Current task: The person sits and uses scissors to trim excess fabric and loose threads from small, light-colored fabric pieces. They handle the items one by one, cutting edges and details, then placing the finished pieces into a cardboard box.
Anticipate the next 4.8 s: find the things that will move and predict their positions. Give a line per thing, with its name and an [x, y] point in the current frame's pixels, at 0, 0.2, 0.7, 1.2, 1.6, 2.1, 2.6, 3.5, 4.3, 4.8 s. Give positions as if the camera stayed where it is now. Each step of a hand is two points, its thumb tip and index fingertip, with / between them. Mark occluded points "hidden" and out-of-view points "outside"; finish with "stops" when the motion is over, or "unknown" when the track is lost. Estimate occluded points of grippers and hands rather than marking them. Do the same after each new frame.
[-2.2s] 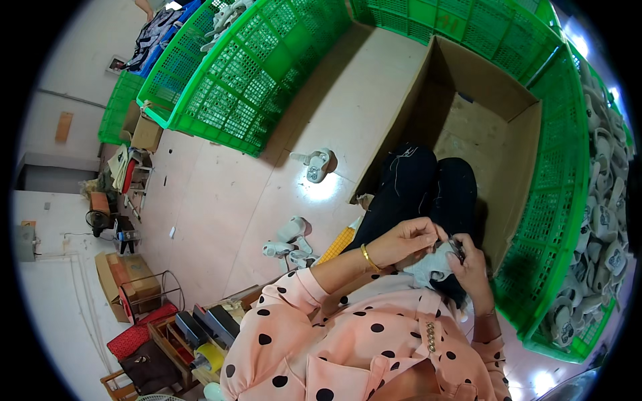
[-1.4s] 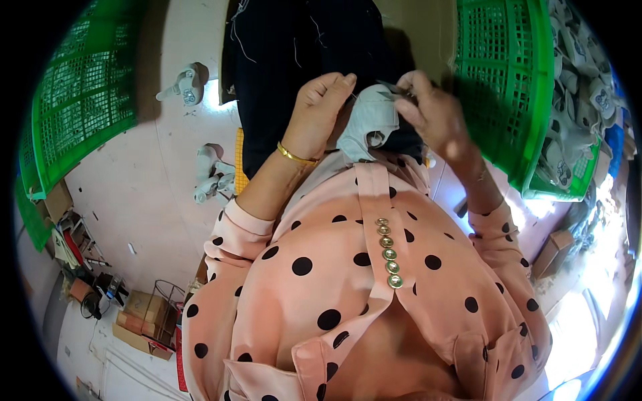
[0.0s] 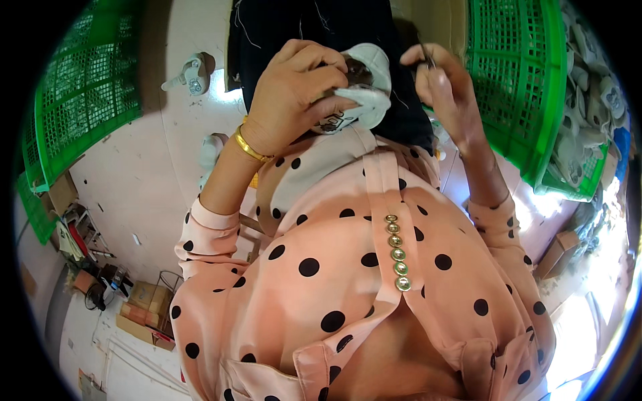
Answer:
light gray fabric shoe upper with cartoon print: [359, 90] [377, 77] [359, 117] [366, 119] [363, 122] [356, 116] [354, 114] stops
small metal thread snips: [428, 58] [426, 71] [378, 72] [375, 64] [367, 67] [384, 69] [384, 84] [378, 87] [377, 76] [368, 80]
left hand: [345, 100]/[346, 83] [371, 81]/[356, 64] [344, 89]/[342, 87] [350, 98]/[347, 80] [343, 87]/[342, 82] [347, 95]/[346, 95] [343, 89]/[340, 96] [341, 89]/[335, 100] [331, 85]/[331, 94] [331, 88]/[332, 95]
right hand: [416, 68]/[406, 64] [387, 78]/[393, 59] [359, 79]/[359, 108] [357, 71]/[355, 99] [354, 77]/[353, 100] [368, 84]/[387, 73] [376, 100]/[409, 93] [370, 102]/[402, 97] [369, 91]/[396, 82] [369, 93]/[402, 86]

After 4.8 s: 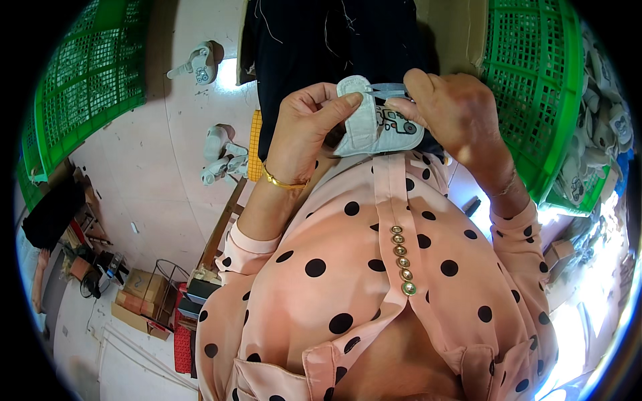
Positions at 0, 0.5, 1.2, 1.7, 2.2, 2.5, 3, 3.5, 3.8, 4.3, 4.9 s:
light gray fabric shoe upper with cartoon print: [373, 125] [374, 128] [376, 126] [375, 125] [376, 129] [375, 128] [374, 128] [377, 128] [378, 129] [376, 128] [382, 115]
small metal thread snips: [393, 91] [392, 95] [390, 79] [409, 103] [399, 103] [397, 104] [406, 96] [402, 98] [399, 92] [427, 40] [389, 51]
left hand: [356, 97]/[356, 103] [357, 101]/[360, 101] [361, 101]/[362, 110] [359, 95]/[356, 111] [362, 100]/[358, 115] [361, 100]/[356, 116] [357, 98]/[352, 116] [360, 100]/[353, 119] [361, 102]/[358, 119] [357, 98]/[357, 115] [369, 124]/[363, 105]
right hand: [393, 104]/[428, 101] [392, 104]/[421, 99] [398, 80]/[400, 64] [401, 117]/[438, 110] [397, 116]/[432, 115] [394, 117]/[430, 116] [400, 106]/[441, 106] [396, 113]/[434, 108] [399, 105]/[429, 100] [416, 57]/[427, 46] [376, 63]/[379, 82]

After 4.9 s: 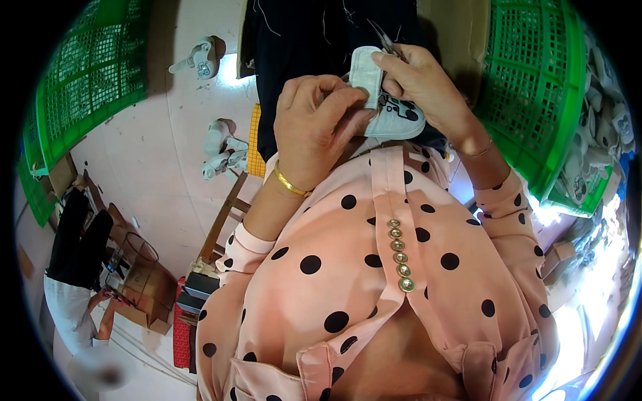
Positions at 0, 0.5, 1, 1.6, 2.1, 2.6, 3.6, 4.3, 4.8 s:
light gray fabric shoe upper with cartoon print: [379, 106] [372, 106] [368, 108] [374, 114] [370, 106] [368, 110] [381, 131] [390, 129] [360, 48]
small metal thread snips: [386, 42] [384, 46] [394, 88] [433, 64] [438, 47] [431, 36] [413, 66] [396, 71] [420, 63]
left hand: [365, 115]/[359, 96] [354, 111]/[342, 104] [362, 89]/[360, 95] [359, 99]/[358, 101] [348, 93]/[342, 95] [348, 95]/[341, 99] [358, 82]/[362, 73] [366, 94]/[368, 79] [382, 104]/[390, 82]
right hand: [372, 54]/[376, 73] [370, 59]/[371, 77] [374, 103]/[382, 106] [406, 56]/[411, 58] [403, 47]/[408, 34] [395, 46]/[415, 27] [402, 82]/[458, 80] [397, 73]/[417, 47] [398, 82]/[413, 71]

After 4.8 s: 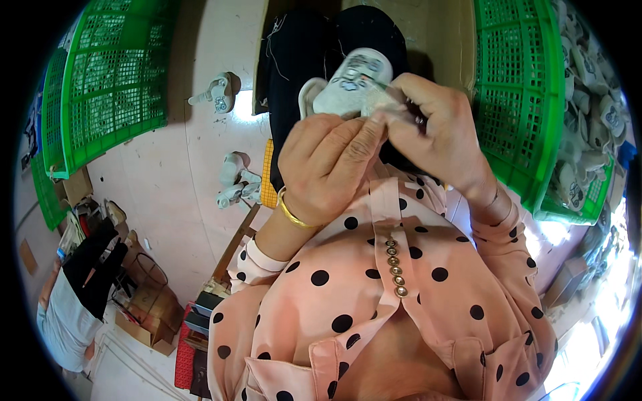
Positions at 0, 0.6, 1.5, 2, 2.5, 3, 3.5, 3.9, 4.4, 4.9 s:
light gray fabric shoe upper with cartoon print: [351, 92] [370, 137] [364, 125] [360, 131] [365, 139] [357, 137] [354, 148] [356, 151] [360, 143] [363, 154]
small metal thread snips: [399, 100] [393, 81] [409, 77] [396, 85] [396, 73] [396, 75] [391, 105] [382, 108] [377, 105] [405, 84]
left hand: [372, 137]/[374, 118] [366, 122]/[354, 95] [362, 80]/[365, 88] [329, 70]/[337, 72] [373, 108]/[373, 92] [343, 72]/[348, 78] [347, 96]/[347, 113] [349, 100]/[347, 119] [344, 105]/[343, 126] [352, 121]/[353, 136]
right hand: [382, 118]/[395, 108] [379, 88]/[382, 111] [392, 84]/[403, 84] [379, 93]/[391, 87] [377, 79]/[379, 98] [376, 82]/[376, 102] [379, 118]/[412, 107] [377, 121]/[410, 115] [377, 116]/[402, 116] [396, 97]/[405, 95]

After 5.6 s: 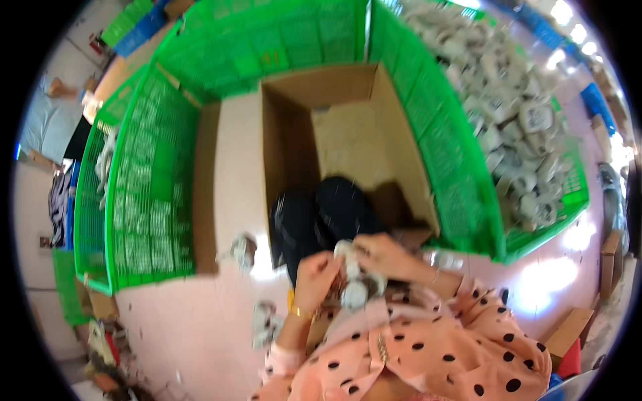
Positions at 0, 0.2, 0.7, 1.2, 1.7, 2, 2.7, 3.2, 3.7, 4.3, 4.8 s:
light gray fabric shoe upper with cartoon print: [355, 281] [362, 268] [366, 265] [367, 261] [366, 256] [369, 252] [367, 255] [367, 256] [368, 256] [367, 259] [363, 259]
small metal thread snips: [358, 250] [362, 231] [367, 230] [367, 226] [363, 224] [373, 217] [369, 218] [363, 227] [371, 214] [365, 209] [363, 212]
left hand: [345, 248]/[345, 257] [350, 250]/[337, 237] [353, 240]/[348, 238] [356, 245]/[346, 244] [345, 244]/[343, 242] [345, 236]/[347, 237] [348, 233]/[345, 230] [347, 236]/[344, 233] [350, 244]/[348, 231] [356, 242]/[356, 237] [313, 230]/[308, 223]
right hand: [355, 245]/[361, 242] [355, 237]/[358, 240] [356, 232]/[362, 239] [355, 233]/[362, 231] [354, 229]/[364, 228] [361, 221]/[375, 223] [365, 233]/[382, 216] [363, 235]/[382, 223] [359, 221]/[371, 229] [357, 219]/[363, 229] [356, 221]/[365, 231]

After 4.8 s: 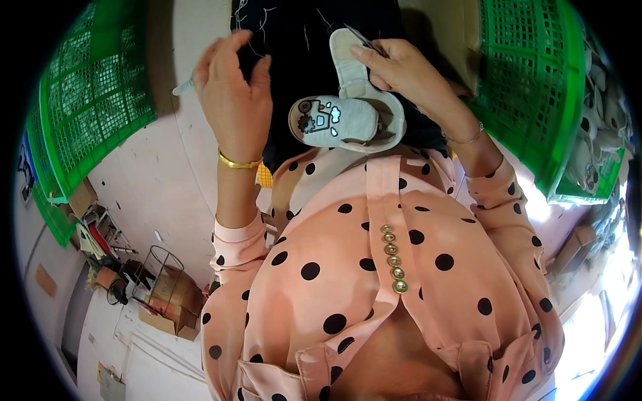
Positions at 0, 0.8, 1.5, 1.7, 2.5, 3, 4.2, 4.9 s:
light gray fabric shoe upper with cartoon print: [349, 112] [362, 108] [361, 112] [362, 112] [359, 115] [357, 118] [363, 112] [364, 113]
small metal thread snips: [366, 42] [368, 86] [359, 88] [358, 87] [357, 87] [345, 89] [365, 86] [361, 86]
left hand: [273, 56]/[265, 46] [337, 96]/[334, 92] [334, 96]/[332, 93] [333, 95]/[330, 91] [337, 97]/[330, 90] [334, 96]/[327, 95] [342, 103]/[339, 93] [344, 105]/[343, 98]
right hand: [350, 53]/[361, 72] [365, 102]/[405, 90] [366, 97]/[397, 91] [365, 95]/[396, 90] [365, 98]/[396, 90] [379, 98]/[385, 102] [368, 98]/[405, 89] [364, 94]/[397, 88]

